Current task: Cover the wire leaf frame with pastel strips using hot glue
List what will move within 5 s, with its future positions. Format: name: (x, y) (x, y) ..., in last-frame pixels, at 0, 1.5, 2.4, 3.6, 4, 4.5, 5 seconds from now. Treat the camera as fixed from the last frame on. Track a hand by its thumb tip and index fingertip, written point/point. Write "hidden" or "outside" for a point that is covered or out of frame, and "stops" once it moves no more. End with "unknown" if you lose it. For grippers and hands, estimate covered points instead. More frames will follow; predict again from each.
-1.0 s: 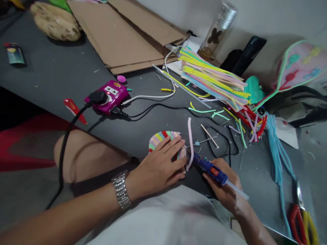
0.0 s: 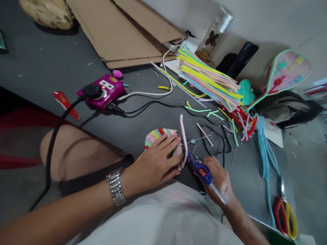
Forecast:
blue hot glue gun: (202, 171) (202, 174) (218, 155) (202, 131) (201, 130) (208, 126) (230, 162)
left hand: (178, 169)/(181, 160) (179, 170)/(181, 159) (177, 169)/(181, 159) (174, 169)/(179, 162) (173, 169)/(179, 162) (173, 168)/(182, 160) (177, 177)/(180, 162)
right hand: (200, 171)/(200, 171) (202, 170)/(201, 172) (208, 162)/(207, 163) (201, 142)/(216, 143) (200, 143)/(212, 144) (203, 140)/(213, 142) (224, 175)/(219, 175)

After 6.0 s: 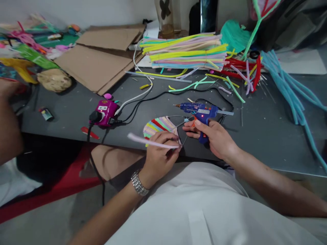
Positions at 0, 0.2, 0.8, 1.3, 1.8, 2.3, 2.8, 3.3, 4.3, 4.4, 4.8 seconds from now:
blue hot glue gun: (203, 113) (202, 113) (207, 133) (202, 135) (201, 136) (200, 137) stops
long pale pink pipe cleaner: (152, 143) (151, 146) (150, 150) (149, 160) (152, 159) (151, 166) (153, 174) (157, 180) (167, 182) stops
left hand: (179, 146)/(181, 148) (176, 147)/(179, 148) (175, 149)/(179, 150) (175, 151)/(179, 151) (175, 152)/(180, 152) (175, 153)/(179, 153) stops
right hand: (194, 120)/(190, 124) (191, 121)/(188, 126) (205, 146)/(218, 152) (202, 149)/(208, 150) (201, 146)/(213, 152) (200, 146)/(204, 151) (200, 147)/(198, 147) (201, 148)/(203, 151) stops

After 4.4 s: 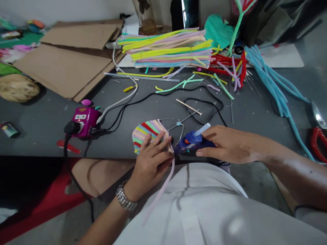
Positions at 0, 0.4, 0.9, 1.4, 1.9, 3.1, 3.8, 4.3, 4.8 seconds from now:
long pale pink pipe cleaner: (161, 192) (161, 192) (160, 194) (161, 191) (162, 191) (163, 195) (165, 196) stops

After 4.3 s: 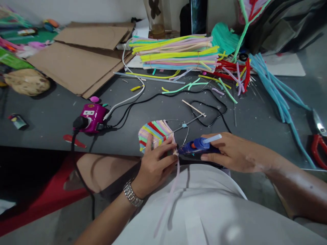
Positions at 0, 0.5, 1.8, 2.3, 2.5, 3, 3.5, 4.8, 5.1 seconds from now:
blue hot glue gun: (198, 146) (198, 148) hidden (239, 116) (236, 127) (208, 145) (204, 145) (202, 147) (202, 147)
long pale pink pipe cleaner: (170, 194) (170, 193) (169, 193) (157, 156) (157, 156) (169, 186) (172, 191) stops

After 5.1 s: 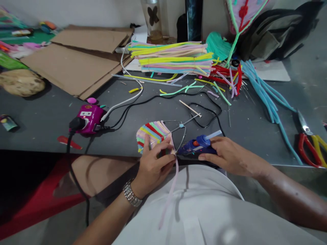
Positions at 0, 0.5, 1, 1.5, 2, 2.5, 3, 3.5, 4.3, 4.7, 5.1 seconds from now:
blue hot glue gun: (198, 146) (197, 144) (231, 120) (253, 119) stops
wire leaf frame with pastel stripes: (157, 137) (158, 137) (158, 138) (157, 139) (166, 141) (175, 139) (164, 141) stops
long pale pink pipe cleaner: (171, 191) (171, 192) (174, 190) (174, 176) (176, 174) (185, 178) (176, 180) (176, 180) (177, 180) (176, 180) (174, 179)
thin wooden stick: (190, 108) (190, 108) (190, 108) (190, 108) (191, 111) (219, 88) (163, 100) (161, 105) (163, 106) (164, 102) (162, 106)
left hand: (171, 157)/(175, 161) (171, 157)/(175, 161) (171, 157)/(175, 161) (163, 150)/(168, 147) (161, 137)/(165, 133) (163, 136)/(168, 132) stops
right hand: (197, 155)/(208, 163) (197, 154)/(206, 161) (226, 127)/(225, 133) (252, 120)/(254, 129) (200, 114)/(200, 114) (196, 98)/(202, 103) (162, 110)/(170, 111) (160, 114)/(168, 116) (163, 118)/(167, 119) (164, 111)/(168, 111) (163, 116)/(166, 116)

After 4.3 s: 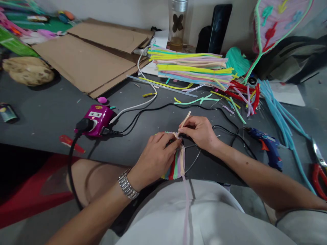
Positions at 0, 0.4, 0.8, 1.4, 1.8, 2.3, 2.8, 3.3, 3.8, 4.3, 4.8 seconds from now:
long pale pink pipe cleaner: (188, 202) (186, 202) (184, 201) (183, 201) (183, 202) (174, 201) (184, 206) (197, 207) (192, 208) (192, 209) (184, 214)
thin wooden stick: (184, 121) (186, 117) (182, 120) (180, 127) (187, 122) (182, 123) (197, 143) (195, 151) (196, 148) (215, 148) (212, 192)
left hand: (174, 149)/(181, 142) (174, 149)/(181, 143) (175, 149)/(181, 143) (174, 150)/(180, 144) (174, 149)/(180, 143) (174, 149)/(180, 144) (174, 150)/(180, 149) (176, 151)/(182, 150) (177, 152)/(181, 152) (178, 156)/(182, 152) (182, 166)/(184, 151)
right hand: (177, 130)/(181, 131) (179, 122)/(183, 123) (176, 127)/(180, 128) (176, 132)/(179, 137) (180, 128)/(181, 129) (178, 129)/(180, 132) (190, 144)/(190, 148) (189, 147)/(188, 152) (189, 147)/(187, 151) (200, 148)/(198, 149) (201, 183)/(192, 186)

